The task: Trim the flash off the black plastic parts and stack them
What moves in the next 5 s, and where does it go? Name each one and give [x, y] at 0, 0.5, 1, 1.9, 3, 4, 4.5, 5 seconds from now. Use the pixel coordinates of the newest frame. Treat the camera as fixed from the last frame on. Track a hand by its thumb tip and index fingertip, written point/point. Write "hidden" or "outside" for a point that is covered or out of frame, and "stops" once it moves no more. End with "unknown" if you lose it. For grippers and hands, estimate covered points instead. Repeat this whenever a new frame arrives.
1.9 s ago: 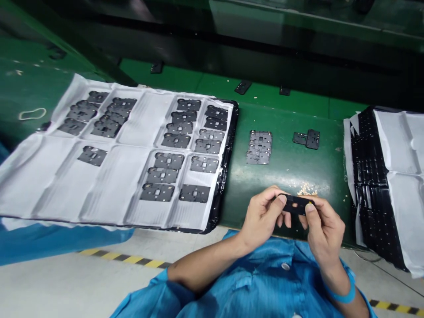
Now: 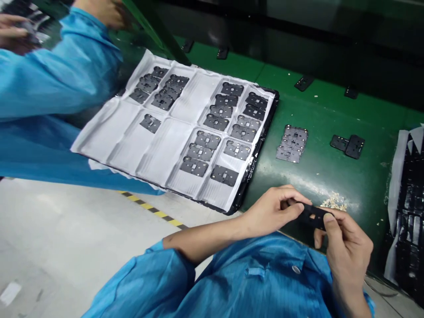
black plastic plate: [313, 216] [292, 156] [289, 161] stops
black plastic plate: [304, 83] [304, 83] [304, 83] [389, 168] [352, 224] [328, 226] stops
left hand: [308, 209]/[309, 213] [281, 153]/[284, 154] [301, 102]/[299, 105] [367, 153]/[355, 164] [338, 206]/[319, 207] [318, 204]/[316, 211] [318, 206]/[319, 214] [313, 204]/[318, 214]
right hand: [324, 214]/[315, 215] [326, 204]/[317, 199] [340, 201]/[329, 193] [358, 200]/[351, 186] [346, 216]/[338, 202] [330, 220]/[326, 211] stops

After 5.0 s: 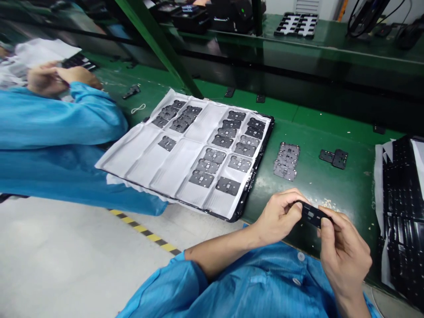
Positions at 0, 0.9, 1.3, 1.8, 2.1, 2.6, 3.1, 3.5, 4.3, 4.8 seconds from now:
black plastic plate: [312, 215] [323, 210] [319, 211] [314, 212] [311, 211] [313, 213] [296, 215] [286, 176] stops
black plastic plate: [260, 98] [260, 98] [260, 98] [260, 98] [260, 98] [260, 98] [260, 98] [260, 98] [308, 129] [367, 168]
left hand: [305, 206]/[310, 215] [310, 208]/[315, 200] [312, 203]/[317, 208] [311, 201]/[312, 208] [308, 198]/[308, 206] [311, 207]/[308, 207] [287, 209]/[289, 214] [277, 170]/[281, 170] [295, 111]/[289, 104] [328, 166]/[319, 175]
right hand: [322, 221]/[317, 212] [333, 217]/[329, 207] [328, 218]/[325, 208] [324, 221]/[319, 211] [321, 217]/[318, 205] [322, 209]/[315, 208] [307, 213]/[300, 211] [314, 210]/[313, 201] [321, 206]/[321, 201] [345, 201]/[334, 190]

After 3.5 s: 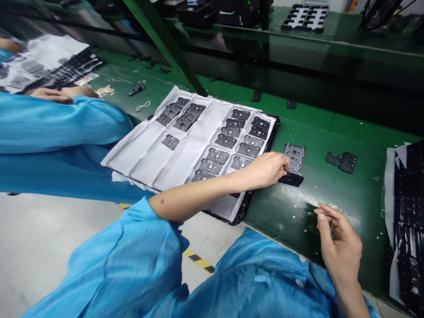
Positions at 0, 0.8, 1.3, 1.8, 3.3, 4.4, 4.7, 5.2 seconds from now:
black plastic plate: [291, 103] [334, 153] [361, 185] [360, 223] [338, 215] [331, 217] [336, 217] [331, 219]
left hand: [282, 172]/[286, 173] [301, 110]/[295, 103] [336, 171]/[326, 180] [323, 215]/[308, 222] [314, 210]/[308, 224] [315, 205]/[313, 216] [314, 205]/[315, 218] [313, 201]/[313, 216]
right hand: [319, 216]/[318, 206] [326, 212]/[326, 206] [353, 209]/[342, 196] [336, 222]/[332, 213] [330, 220]/[325, 219] [324, 227]/[319, 219] [326, 225]/[321, 219] [324, 227]/[317, 220]

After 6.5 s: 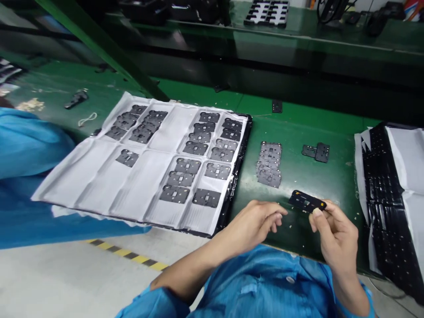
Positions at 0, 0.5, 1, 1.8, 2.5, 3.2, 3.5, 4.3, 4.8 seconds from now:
black plastic plate: [307, 202] [300, 205] [299, 207] [299, 212] [300, 217] [293, 218] [287, 219] [269, 183] [269, 185]
left hand: [278, 216]/[290, 218] [294, 200]/[297, 199] [294, 197]/[297, 202] [293, 200]/[298, 205] [295, 206]/[301, 213] [290, 212]/[290, 216] [285, 209]/[281, 216] [262, 176]/[265, 175] [292, 156]/[294, 153]
right hand: [316, 210]/[313, 212] [331, 207]/[319, 207] [310, 211]/[306, 202] [308, 215]/[303, 208] [312, 211]/[307, 219] [304, 213]/[299, 214] [298, 213]/[296, 219] [296, 212]/[295, 203] [305, 208]/[298, 206]

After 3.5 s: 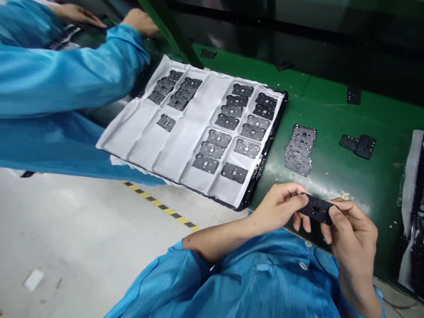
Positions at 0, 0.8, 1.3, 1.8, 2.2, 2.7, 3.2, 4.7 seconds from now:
black plastic plate: [317, 209] [297, 169] stops
black plastic plate: [365, 147] [365, 147] [365, 147] [365, 144] [367, 167] [364, 212] [350, 220] [341, 213]
left hand: [320, 199]/[310, 205] [289, 161]/[293, 161] [327, 145]/[329, 142] [342, 142]/[335, 145] [356, 158]/[349, 167] [347, 211]/[335, 218] [334, 219]/[322, 225] [327, 213]/[318, 219]
right hand: [329, 206]/[324, 212] [324, 204]/[322, 195] [334, 202]/[326, 199] [338, 205]/[329, 201] [352, 205]/[346, 196] [368, 212]/[350, 205] [356, 216]/[335, 209] [342, 212]/[329, 209]

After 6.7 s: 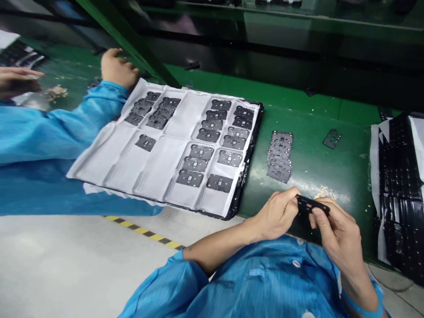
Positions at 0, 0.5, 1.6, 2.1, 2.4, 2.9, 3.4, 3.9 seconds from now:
left hand: [297, 201]/[294, 210] [304, 201]/[301, 206] [309, 198]/[309, 200] [307, 195]/[306, 201] [305, 194]/[301, 202] [307, 196]/[300, 205] [308, 198]/[301, 207] [309, 203]/[303, 207]
right hand: [315, 209]/[314, 225] [318, 204]/[317, 223] [315, 207]/[310, 221] [313, 208]/[311, 225] [311, 210]/[310, 227] [318, 209]/[309, 207] [323, 208]/[310, 209] [321, 205]/[311, 205]

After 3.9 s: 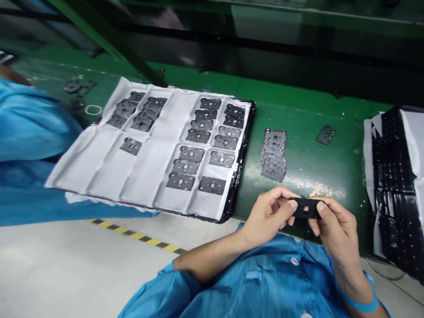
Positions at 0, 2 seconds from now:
black plastic plate: [306, 208] [273, 179]
left hand: [303, 202]/[298, 206] [237, 95]/[241, 98]

